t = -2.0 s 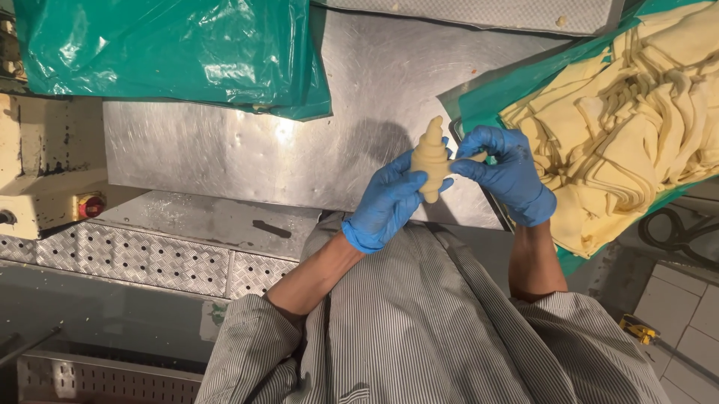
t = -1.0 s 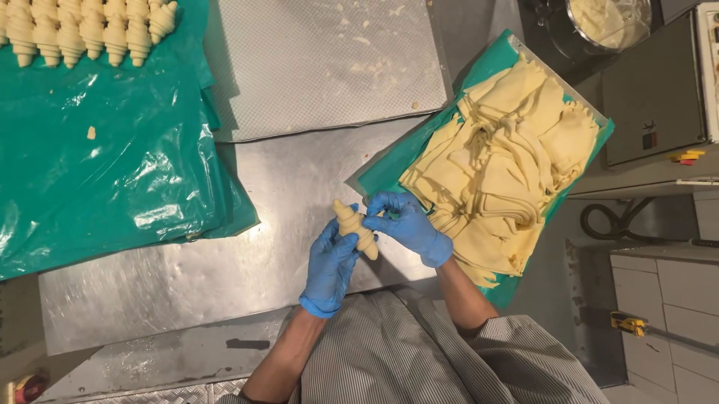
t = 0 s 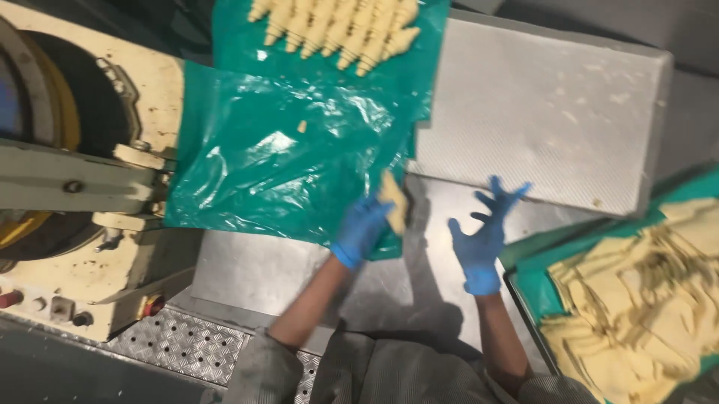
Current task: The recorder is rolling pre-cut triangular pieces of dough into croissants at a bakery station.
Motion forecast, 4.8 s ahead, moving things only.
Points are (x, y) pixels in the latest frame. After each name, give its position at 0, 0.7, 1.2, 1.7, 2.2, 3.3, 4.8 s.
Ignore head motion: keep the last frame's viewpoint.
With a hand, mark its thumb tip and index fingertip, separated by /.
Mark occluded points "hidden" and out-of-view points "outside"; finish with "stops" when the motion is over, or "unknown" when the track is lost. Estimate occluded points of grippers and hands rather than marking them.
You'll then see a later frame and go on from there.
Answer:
rolled raw croissant: (392, 202) outside hidden hidden hidden hidden hidden
croissant dough piece: hidden hidden hidden hidden outside (441, 308) (462, 264)
left hand: (389, 206)/(392, 194) (283, 14)/outside (304, 67)/(307, 41) (470, 304)/(473, 294) (503, 351)/(508, 342) (430, 331)/(428, 320) (452, 366)/(451, 327)
right hand: (447, 218)/(528, 186) (536, 247)/(542, 245) (598, 360)/(604, 362) (672, 374)/(711, 370) outside (460, 305)/(440, 302) (489, 178)/(474, 180)

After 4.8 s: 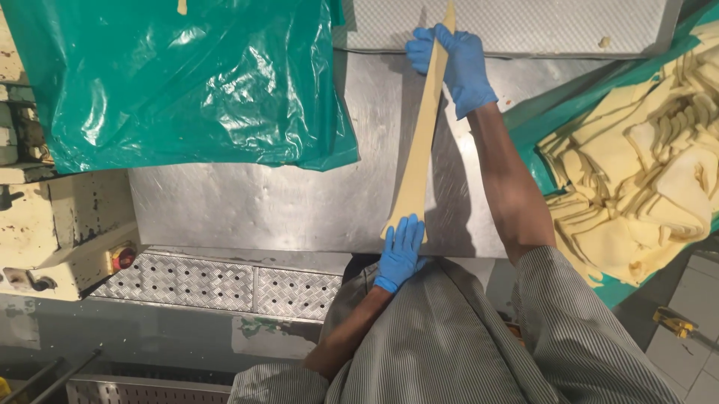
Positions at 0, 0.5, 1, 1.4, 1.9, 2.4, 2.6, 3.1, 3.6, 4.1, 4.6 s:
croissant dough piece: (420, 151) (420, 138) (415, 146) (423, 165) (423, 158) (428, 139) (432, 171) (439, 157) (420, 136) (424, 138) (423, 142)
left hand: (425, 258)/(419, 221) (426, 254)/(419, 219) (422, 255)/(421, 218) (400, 260)/(402, 223) (411, 236)/(408, 203) (424, 201)/(423, 181) (417, 207)/(417, 193) (417, 237)/(413, 220) (416, 219)/(409, 204) (411, 250)/(395, 221) (424, 245)/(415, 203)
right hand: (439, 25)/(421, 33) outside unknown

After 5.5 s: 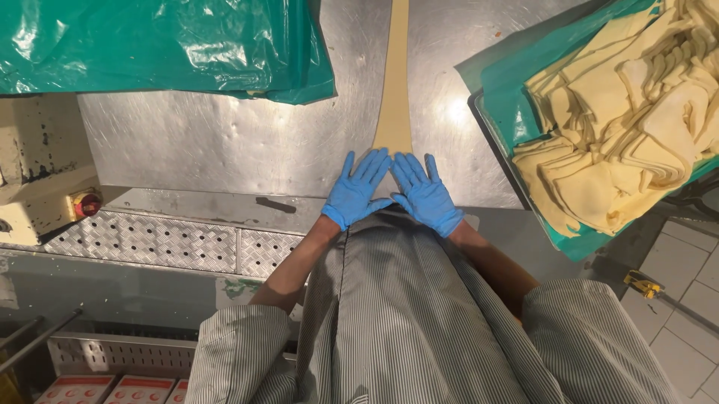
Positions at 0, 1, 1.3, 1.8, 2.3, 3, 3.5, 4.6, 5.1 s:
croissant dough piece: (395, 95) (393, 95) (393, 92) (394, 97) (393, 98) (391, 92) (392, 89) (466, 143) (519, 165)
left hand: (393, 202)/(388, 156) (389, 192)/(389, 151) (386, 176)/(391, 144) (384, 161)/(390, 143) (384, 161)/(389, 142) (383, 149)/(389, 127) (389, 134)/(393, 110) (453, 153)/(454, 120) (507, 178)/(515, 151)
right hand: (391, 196)/(394, 161) (392, 181)/(393, 148) (398, 163)/(394, 144) (398, 164)/(396, 151) (397, 159)/(396, 144) (396, 151)/(397, 132) (395, 138)/(397, 114) (473, 159)/(466, 133) (536, 195)/(543, 166)

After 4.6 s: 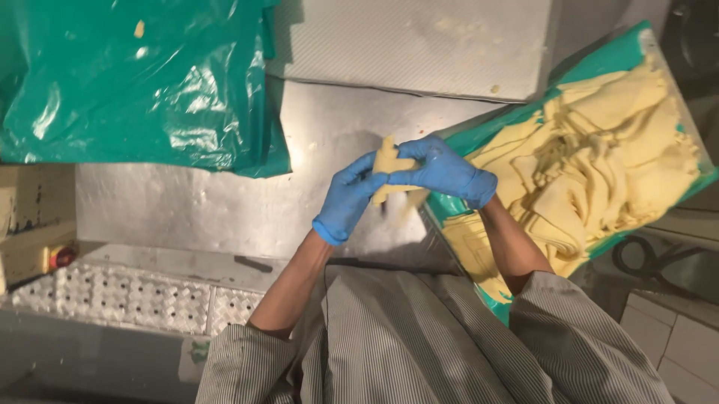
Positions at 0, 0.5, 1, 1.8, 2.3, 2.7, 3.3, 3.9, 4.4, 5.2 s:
croissant dough piece: (389, 168) (435, 184) (466, 201) (473, 217) (472, 217) (472, 215) (471, 212) (469, 216) (469, 212) (348, 160)
left hand: (378, 176)/(381, 154) (418, 192)/(426, 174) (441, 207)/(449, 187) (452, 223)/(459, 201) (453, 224)/(459, 202) (451, 225)/(457, 201) (450, 221)/(457, 200) (455, 225)/(465, 201) (451, 224)/(458, 194) (348, 183)/(357, 153)
right hand: (391, 177)/(388, 161) (438, 202)/(444, 183) (462, 220)/(472, 201) (480, 227)/(489, 218) (480, 226)/(489, 217) (478, 228)/(487, 217) (480, 227)/(488, 219) (482, 223)/(491, 215) (480, 222)/(487, 214) (380, 157)/(384, 157)

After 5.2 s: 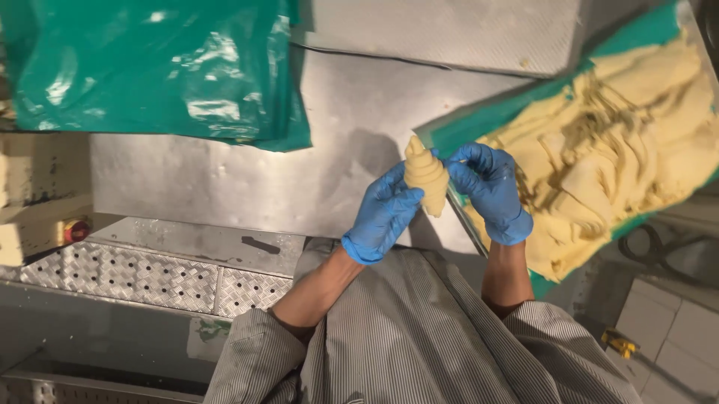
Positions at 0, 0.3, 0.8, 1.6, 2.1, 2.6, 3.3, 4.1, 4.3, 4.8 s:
croissant dough piece: (426, 175) (335, 120) outside outside outside outside outside hidden hidden hidden
croissant dough piece: (584, 185) (584, 185) (584, 185) (584, 185) (584, 185) (584, 185) (568, 194) (676, 160) (477, 150) (381, 193)
left hand: (417, 194)/(423, 160) (339, 143)/(345, 107) outside outside outside outside (425, 186)/(429, 182) (411, 251)/(417, 232) (379, 227)/(395, 207) (378, 226)/(376, 217)
right hand: (450, 168)/(452, 167) (363, 105)/(366, 107) (332, 40)/(408, 17) (423, 98)/(476, 95) (442, 125)/(486, 123) (548, 221)/(587, 220) (570, 209)/(594, 200) outside (476, 217)/(482, 197) (399, 198)/(381, 204)

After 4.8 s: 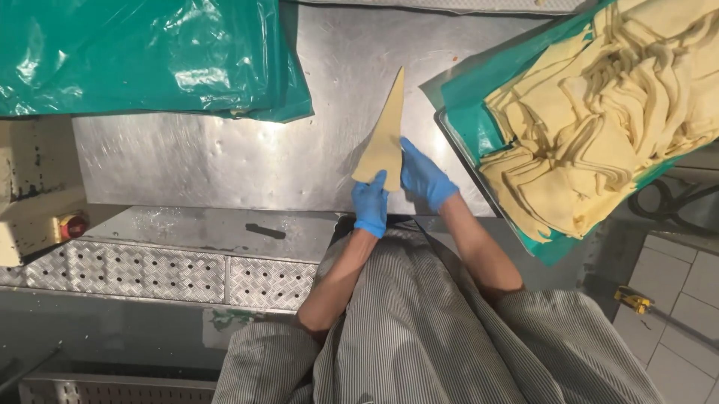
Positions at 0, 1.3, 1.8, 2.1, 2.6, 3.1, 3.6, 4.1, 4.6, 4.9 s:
croissant dough piece: (383, 140) (376, 96) (378, 88) (370, 96) (392, 110) stops
left hand: (381, 172)/(379, 164) (399, 199)/(381, 155) (397, 197)/(383, 157) (396, 199)/(379, 153) (374, 202)/(366, 164) (383, 209)/(378, 164) (384, 208)/(382, 161) (388, 198)/(384, 154) (385, 182)/(384, 147) (375, 162)/(383, 147)
right hand: (403, 139)/(383, 148) outside unknown

